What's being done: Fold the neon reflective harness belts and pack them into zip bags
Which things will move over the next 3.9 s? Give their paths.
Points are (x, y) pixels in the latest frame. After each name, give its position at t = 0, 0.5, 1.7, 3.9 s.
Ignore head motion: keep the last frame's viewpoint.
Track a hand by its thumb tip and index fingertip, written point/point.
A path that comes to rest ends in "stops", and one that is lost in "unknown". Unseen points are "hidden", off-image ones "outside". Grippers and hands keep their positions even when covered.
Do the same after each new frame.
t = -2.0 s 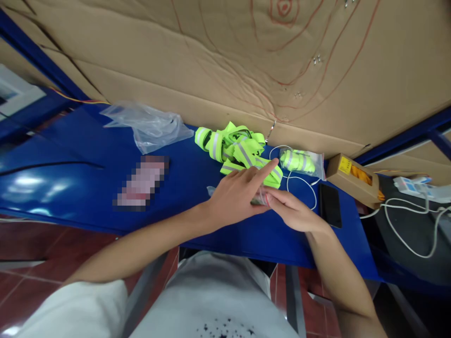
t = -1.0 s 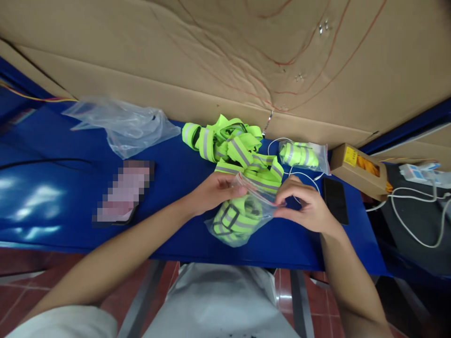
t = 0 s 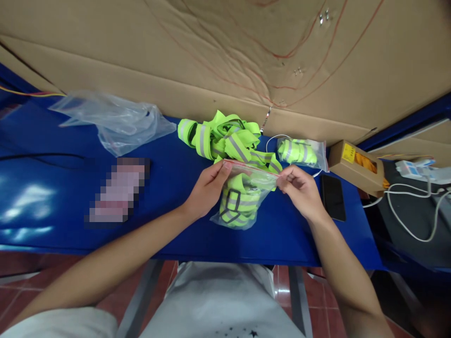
clear zip bag with a folded neon harness: (241, 199) (246, 203) (255, 229) (65, 140)
left hand: (233, 163)/(243, 167) (240, 171)/(250, 176) (265, 213)/(268, 188) (94, 120)/(49, 97)
right hand: (277, 179)/(280, 183) (274, 183)/(276, 185) (265, 196)/(267, 198) (255, 188)/(250, 192)

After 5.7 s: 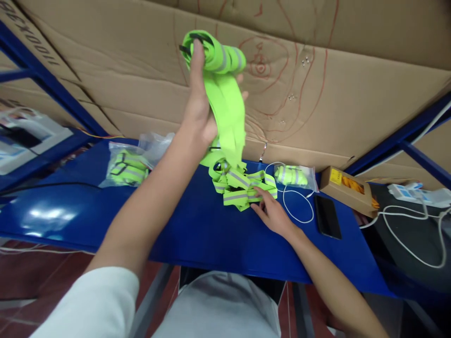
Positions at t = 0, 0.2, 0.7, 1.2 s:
neon reflective harness belt with black buckle: (224, 99) (261, 151) (252, 215) (243, 261)
left hand: (195, 52)/(235, 56) (249, 103)/(281, 132) (269, 236)/(282, 244) (257, 225)/(263, 198)
right hand: (254, 205)/(254, 187) (288, 198)/(298, 176) (273, 197)/(269, 201) (262, 199)/(254, 204)

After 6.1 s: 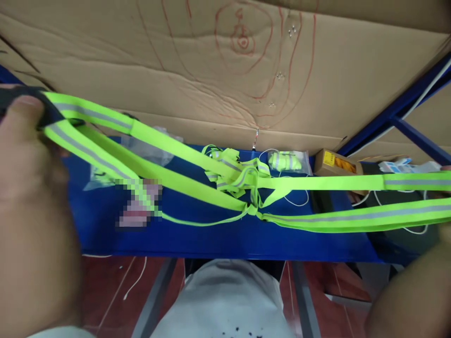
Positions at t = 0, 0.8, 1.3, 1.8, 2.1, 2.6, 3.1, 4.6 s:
neon reflective harness belt with black buckle: hidden (249, 188) (256, 190) (258, 188) (258, 189) (269, 188) (272, 168) (264, 160)

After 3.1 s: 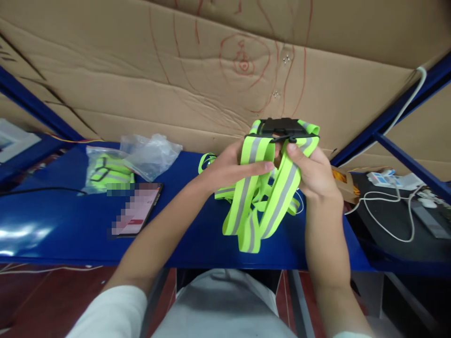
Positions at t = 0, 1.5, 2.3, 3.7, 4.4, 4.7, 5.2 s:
neon reflective harness belt with black buckle: (269, 178) (262, 170) (273, 155) (256, 162) (258, 176) (256, 177) (253, 174)
left hand: (276, 167)/(276, 145) (274, 163)/(270, 141) (243, 175)/(258, 145) (264, 153)/(260, 143) (258, 175)/(264, 134) (269, 158)/(265, 147) (266, 158)/(261, 141)
right hand: (286, 144)/(278, 149) (268, 141)/(264, 140) (306, 124)/(299, 132) (255, 151)/(259, 142) (268, 149)/(260, 145) (259, 155)/(253, 152) (262, 145)/(256, 129)

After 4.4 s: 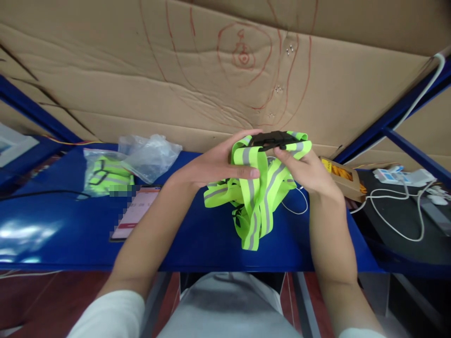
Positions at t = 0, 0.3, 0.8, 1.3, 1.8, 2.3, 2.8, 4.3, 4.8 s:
neon reflective harness belt with black buckle: (262, 178) (260, 179) (256, 176) (253, 183) (253, 186) (266, 178) (272, 180) (282, 150) (264, 161)
left hand: (262, 178)/(268, 133) (273, 159)/(269, 146) (270, 159)/(264, 140) (269, 169)/(266, 147) (274, 178)/(272, 161) (284, 187)/(283, 170) (284, 199)/(287, 181) (274, 189)/(265, 188) (276, 179)/(276, 145)
right hand: (272, 149)/(263, 144) (262, 156)/(255, 151) (266, 145)/(259, 127) (250, 155)/(246, 142) (260, 160)/(255, 147) (271, 146)/(270, 146) unknown

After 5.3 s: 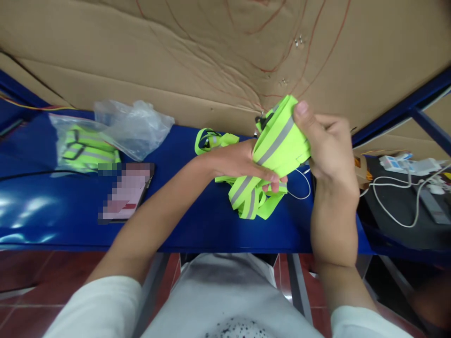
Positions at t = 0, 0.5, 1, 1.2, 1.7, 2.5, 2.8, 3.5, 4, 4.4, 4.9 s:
neon reflective harness belt with black buckle: (273, 150) (263, 167) (301, 123) (293, 130) (291, 135) (266, 164) (269, 150) (281, 131) (289, 126) (280, 139) (281, 139)
left hand: (287, 187)/(286, 181) (287, 178)/(287, 165) (288, 155)/(280, 141) (282, 159)/(280, 145) (288, 180)/(291, 166) (282, 181)/(287, 169) (285, 170)/(284, 158) (278, 152)/(271, 134) (278, 157)/(276, 135) (278, 167)/(281, 142) (279, 171)/(277, 156)
right hand: (293, 108)/(283, 130) (255, 153)/(254, 127) (305, 108)/(314, 81) (299, 110)/(307, 84) (296, 120)/(298, 100) (261, 153)/(260, 128) (258, 144)/(266, 116) (275, 126)/(286, 103) (281, 124)/(289, 102) (276, 139)/(280, 104) (281, 128)/(281, 112)

